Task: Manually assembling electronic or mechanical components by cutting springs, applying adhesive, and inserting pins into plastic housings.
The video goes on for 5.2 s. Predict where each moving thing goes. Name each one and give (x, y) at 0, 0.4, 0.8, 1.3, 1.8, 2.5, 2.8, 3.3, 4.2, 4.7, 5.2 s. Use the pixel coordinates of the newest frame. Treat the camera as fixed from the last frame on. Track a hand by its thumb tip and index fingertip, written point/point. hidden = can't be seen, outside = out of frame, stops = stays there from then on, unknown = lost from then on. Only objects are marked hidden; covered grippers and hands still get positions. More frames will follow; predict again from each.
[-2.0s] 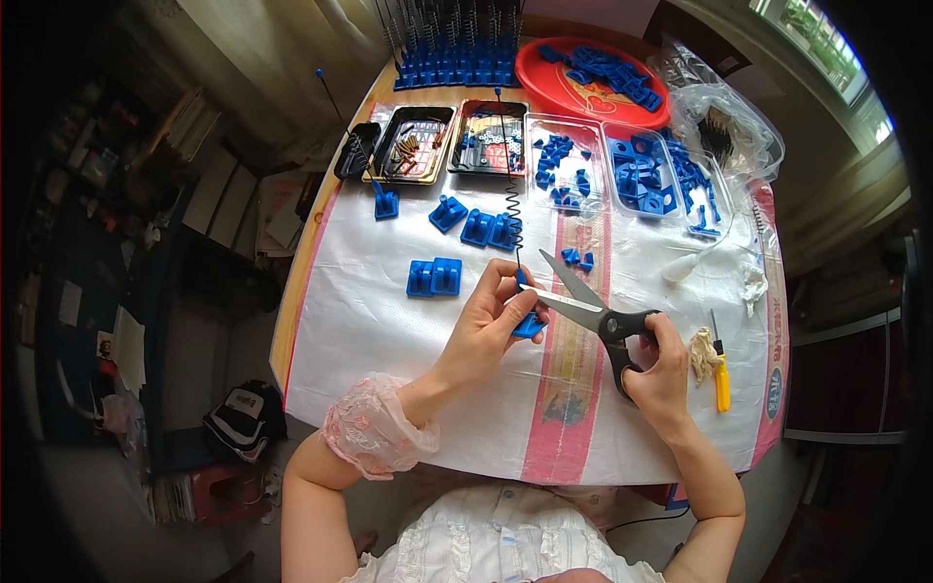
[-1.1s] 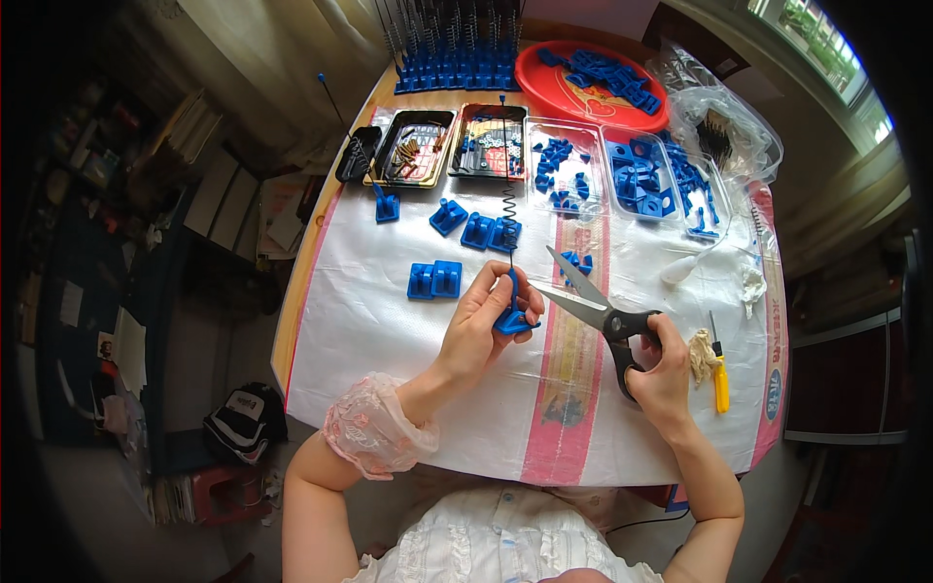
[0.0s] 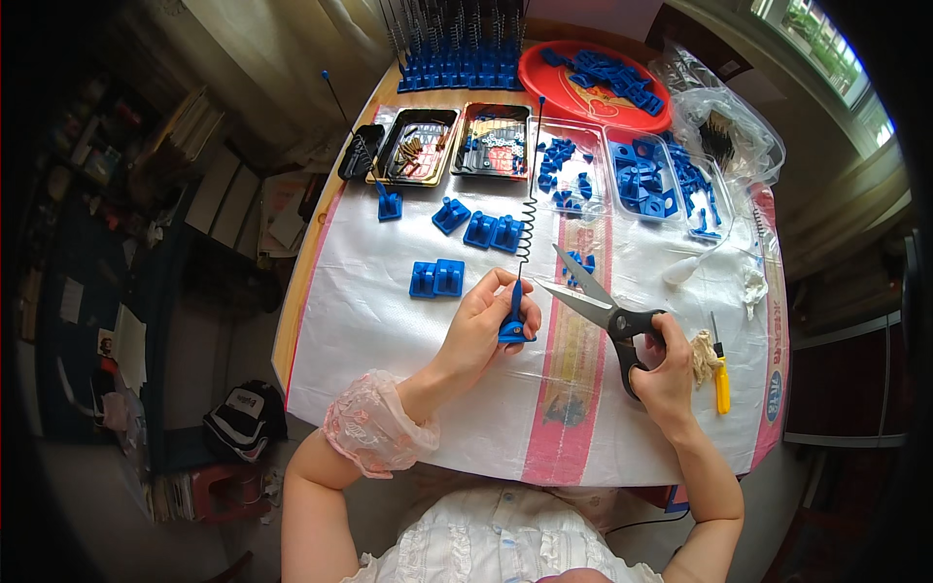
blue plastic base with coiled wire antenna: (519, 284) (521, 276) (535, 277) (528, 283) (535, 285) (520, 279) (527, 280) (524, 283) (534, 275) (537, 281) (543, 286)
left hand: (513, 280)/(526, 288) (516, 282)/(534, 272) (531, 289)/(543, 281) (528, 283)/(525, 294) (523, 277)/(532, 282) (512, 274)/(521, 285) (516, 278)/(529, 286) (515, 274)/(527, 288) (540, 295)/(537, 288) (541, 304)/(532, 293) (547, 311)/(538, 301)

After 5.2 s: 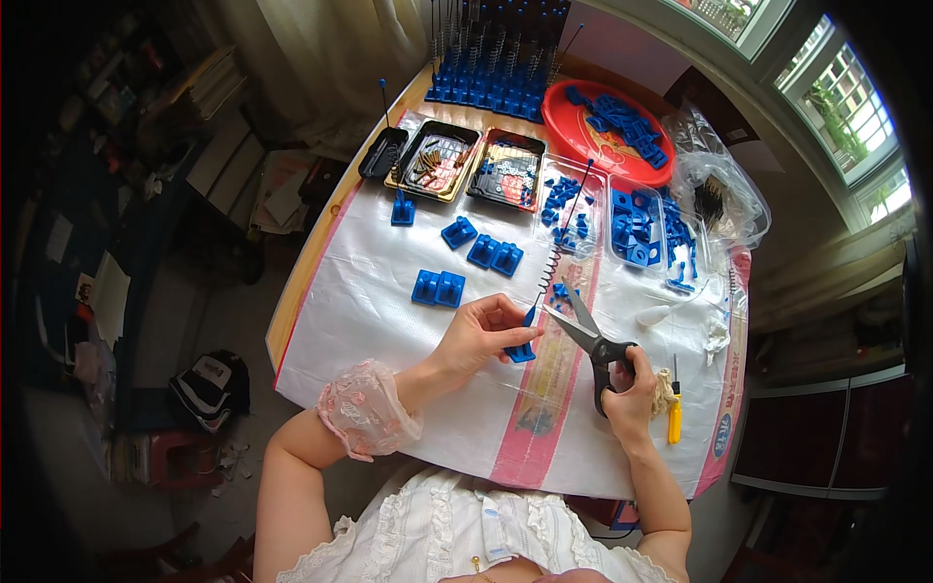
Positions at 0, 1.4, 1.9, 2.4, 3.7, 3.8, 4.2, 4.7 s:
blue plastic base with coiled wire antenna: (532, 312) (528, 307) (526, 306) (521, 298) stops
left hand: (532, 334)/(525, 324) (519, 309)/(538, 313) (518, 308)/(534, 314) (518, 307)/(530, 303) (521, 313)/(525, 302) (523, 315)/(525, 303) (527, 314)/(526, 302) (521, 309)/(523, 303)

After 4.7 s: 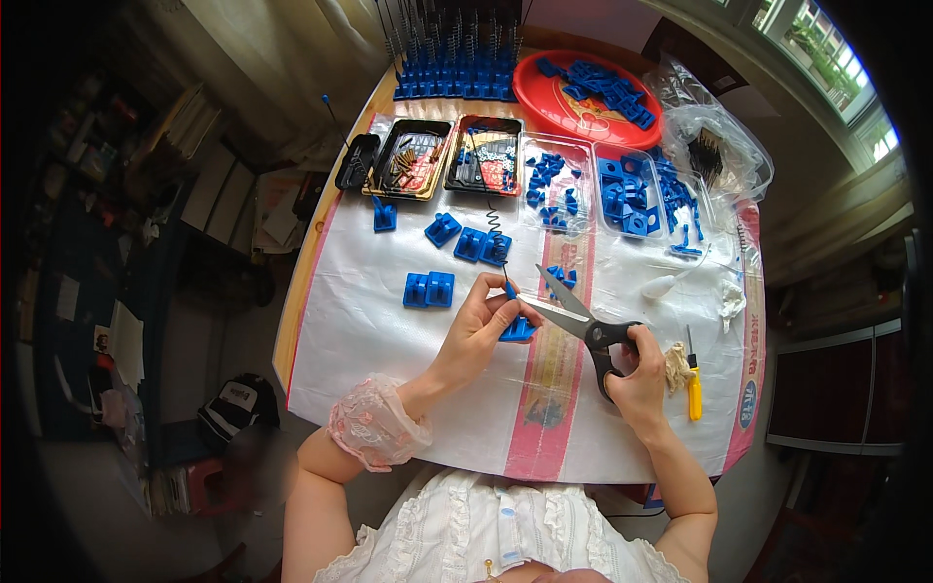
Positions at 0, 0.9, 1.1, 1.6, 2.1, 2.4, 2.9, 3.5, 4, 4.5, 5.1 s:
left hand: (513, 299)/(516, 293) (520, 308)/(528, 296) (518, 307)/(526, 298) (521, 307)/(527, 290) (518, 307)/(524, 295) (515, 304)/(521, 295) (518, 307)/(525, 294) (517, 306)/(524, 294) (519, 306)/(523, 296) (512, 294)/(524, 297) (509, 292)/(538, 302)

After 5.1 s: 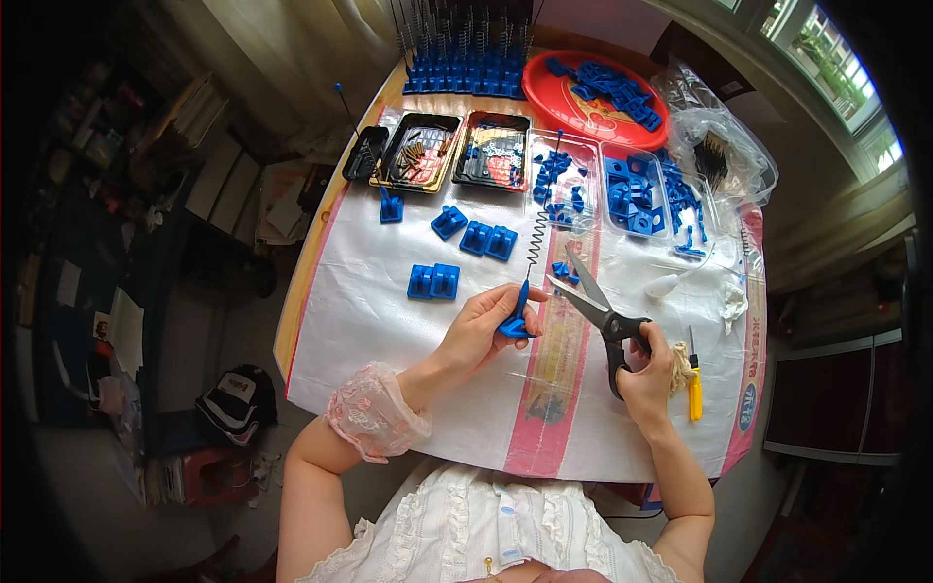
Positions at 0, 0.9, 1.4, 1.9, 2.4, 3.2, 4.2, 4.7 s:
left hand: (515, 285)/(543, 297) (516, 286)/(532, 293) (513, 286)/(530, 290) (513, 290)/(532, 291) (519, 294)/(537, 289) (527, 303)/(537, 294) stops

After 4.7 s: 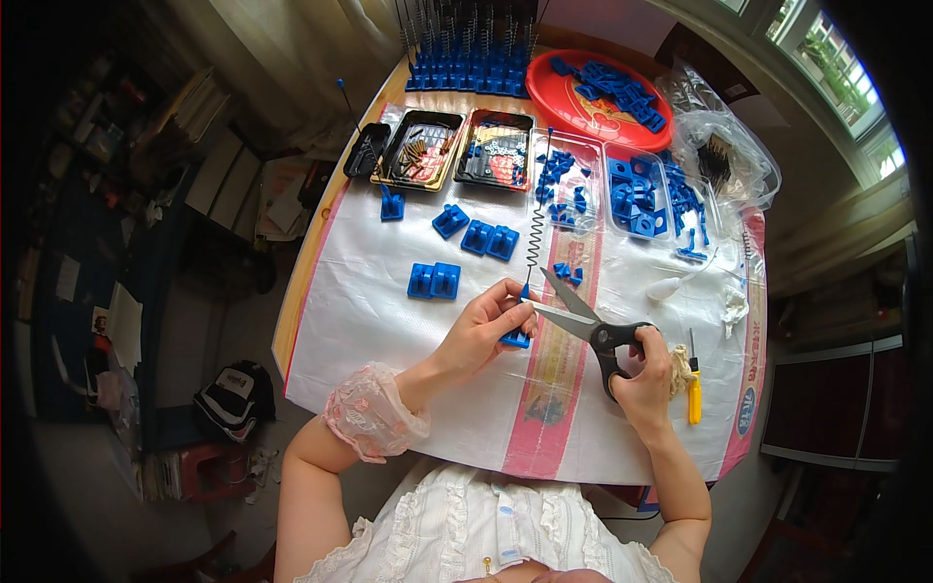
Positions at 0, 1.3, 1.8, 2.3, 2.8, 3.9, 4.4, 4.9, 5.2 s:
left hand: (526, 305)/(535, 300) (533, 309)/(545, 301) (519, 295)/(526, 315) (516, 289)/(537, 305) (526, 302)/(537, 297) stops

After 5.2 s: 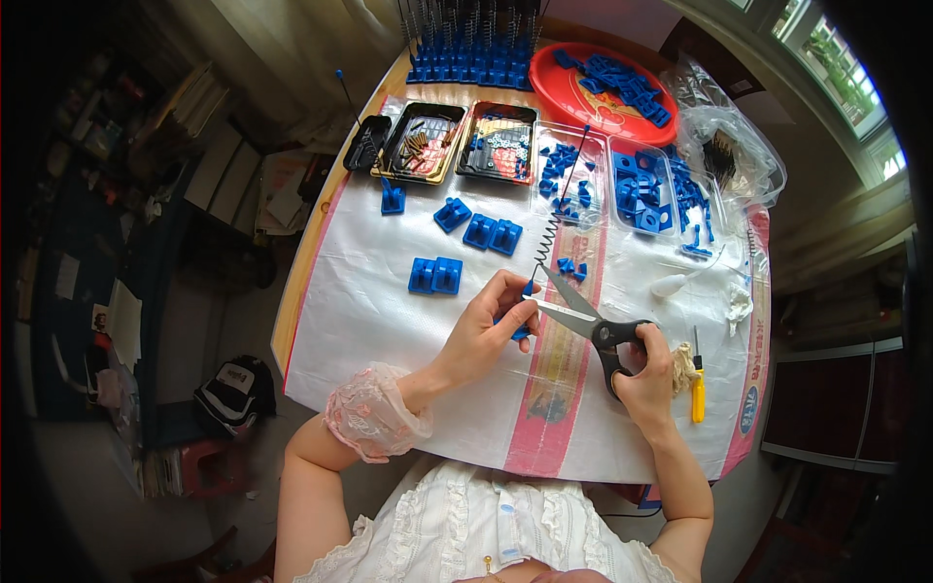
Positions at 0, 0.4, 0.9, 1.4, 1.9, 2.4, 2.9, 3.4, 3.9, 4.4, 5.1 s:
black-handled scissors: (601, 332) (599, 331) (599, 331) (599, 330) (598, 332) (597, 331) (597, 332) (597, 331) (599, 331) (600, 331) (620, 321)

